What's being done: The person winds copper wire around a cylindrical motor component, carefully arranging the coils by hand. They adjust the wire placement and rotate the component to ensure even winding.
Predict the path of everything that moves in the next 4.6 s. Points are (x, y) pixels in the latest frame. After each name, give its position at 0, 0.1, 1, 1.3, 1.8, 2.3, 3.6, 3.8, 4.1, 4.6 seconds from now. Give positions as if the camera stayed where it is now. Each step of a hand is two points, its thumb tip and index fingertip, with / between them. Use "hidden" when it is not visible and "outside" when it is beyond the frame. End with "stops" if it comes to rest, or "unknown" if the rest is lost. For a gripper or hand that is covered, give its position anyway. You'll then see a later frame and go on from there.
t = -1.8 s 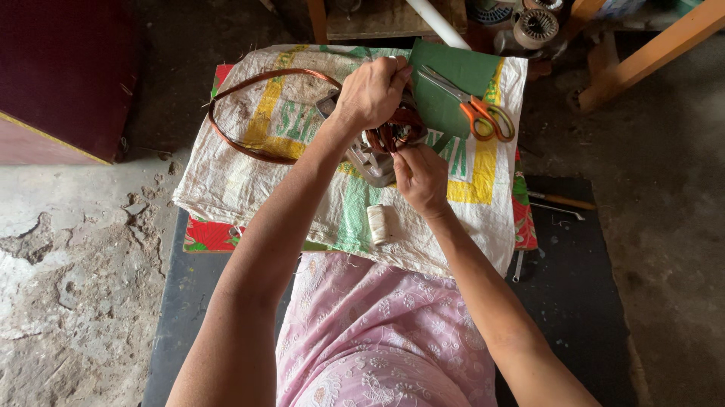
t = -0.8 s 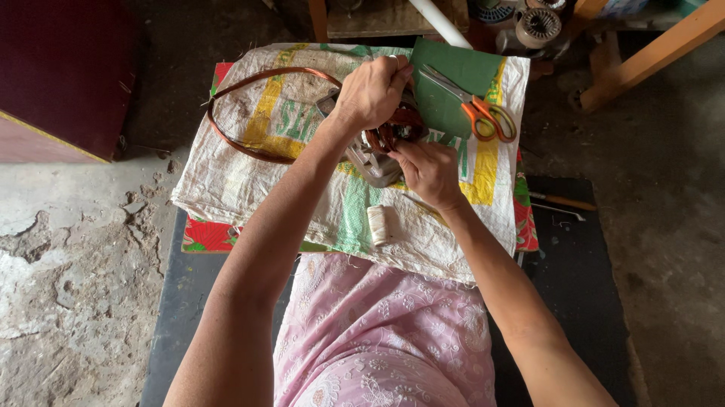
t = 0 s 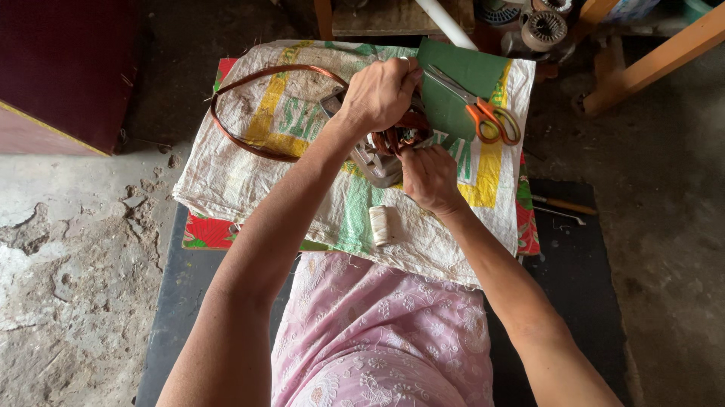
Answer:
right hand: (402, 153)/(403, 152) (401, 153)/(402, 153) (397, 157)/(403, 151) (401, 154)/(405, 145) (400, 150)/(401, 144) (401, 150)/(404, 150) (398, 153)/(400, 147) (398, 153)/(400, 147) (398, 151)/(400, 148) (404, 168)/(402, 155)

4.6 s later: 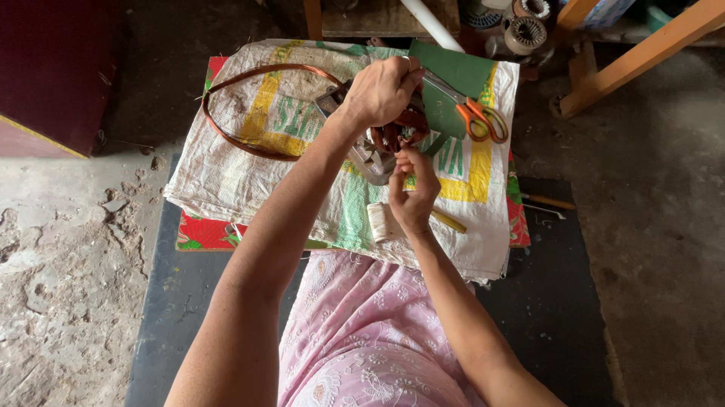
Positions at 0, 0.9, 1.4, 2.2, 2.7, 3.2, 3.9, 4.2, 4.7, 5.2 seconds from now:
motor stator with copper windings: (395, 114) (402, 121) (409, 128) (405, 128) stops
left hand: (418, 70)/(416, 77) (441, 96)/(432, 85) (429, 103)/(411, 100) (412, 97)/(417, 100) (418, 118)/(421, 106) (420, 115)/(415, 107) (418, 110)/(413, 106) stops
right hand: (402, 165)/(401, 153) (414, 144)/(432, 105) (388, 153)/(444, 124) (404, 160)/(408, 151) (404, 158)/(407, 152) (406, 158)/(406, 158) (408, 159)/(407, 152) (407, 158)/(405, 155) stops

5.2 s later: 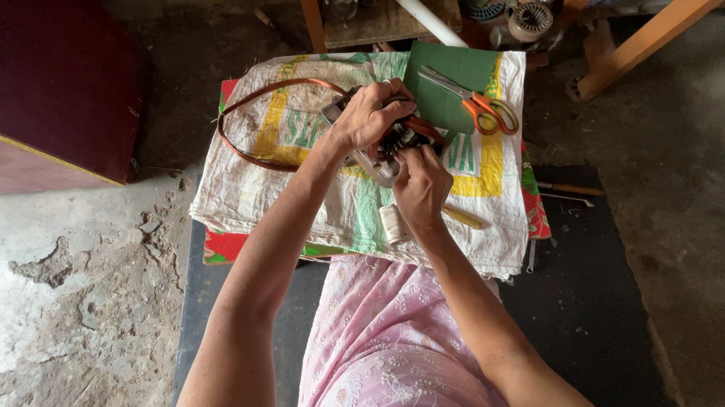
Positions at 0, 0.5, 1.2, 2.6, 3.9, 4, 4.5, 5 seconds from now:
right hand: (406, 153)/(403, 153) (406, 152)/(403, 148) (402, 150)/(398, 120) (400, 146)/(392, 135) (412, 157)/(410, 142) (411, 156)/(410, 141) (409, 162)/(404, 147) (425, 156)/(424, 142)

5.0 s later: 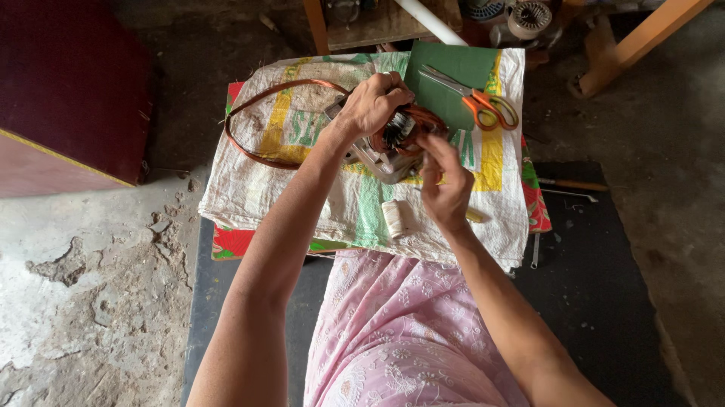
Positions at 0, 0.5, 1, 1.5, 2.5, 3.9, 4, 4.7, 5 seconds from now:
right hand: (425, 151)/(424, 137) (433, 150)/(455, 127) (395, 164)/(408, 145) (395, 162)/(412, 145) (415, 164)/(420, 140) (398, 170)/(405, 151) (398, 168)/(405, 150) (400, 164)/(412, 151) (401, 163)/(410, 143)

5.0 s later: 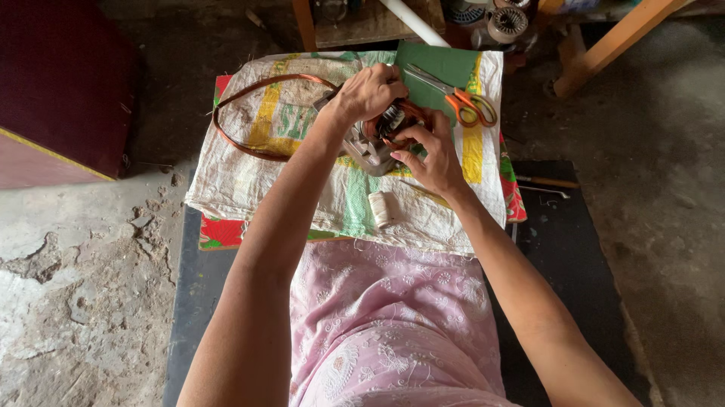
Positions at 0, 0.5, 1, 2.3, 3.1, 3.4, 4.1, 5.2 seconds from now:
motor stator with copper windings: (392, 115) (393, 114) (391, 114) (374, 117) (387, 111) (389, 110) (387, 111) (388, 120)
left hand: (400, 87)/(401, 91) (402, 85)/(399, 90) (399, 87)/(396, 83) (406, 74)/(392, 28) (378, 127)/(360, 95) (383, 113)/(376, 94) (392, 90)/(385, 83) (388, 92)/(386, 84)
right hand: (391, 157)/(400, 138) (389, 156)/(399, 142) (390, 156)/(403, 140) (357, 137)/(402, 57) (373, 133)/(428, 55) (371, 132)/(431, 54) (368, 105)/(442, 50) (372, 112)/(428, 61)

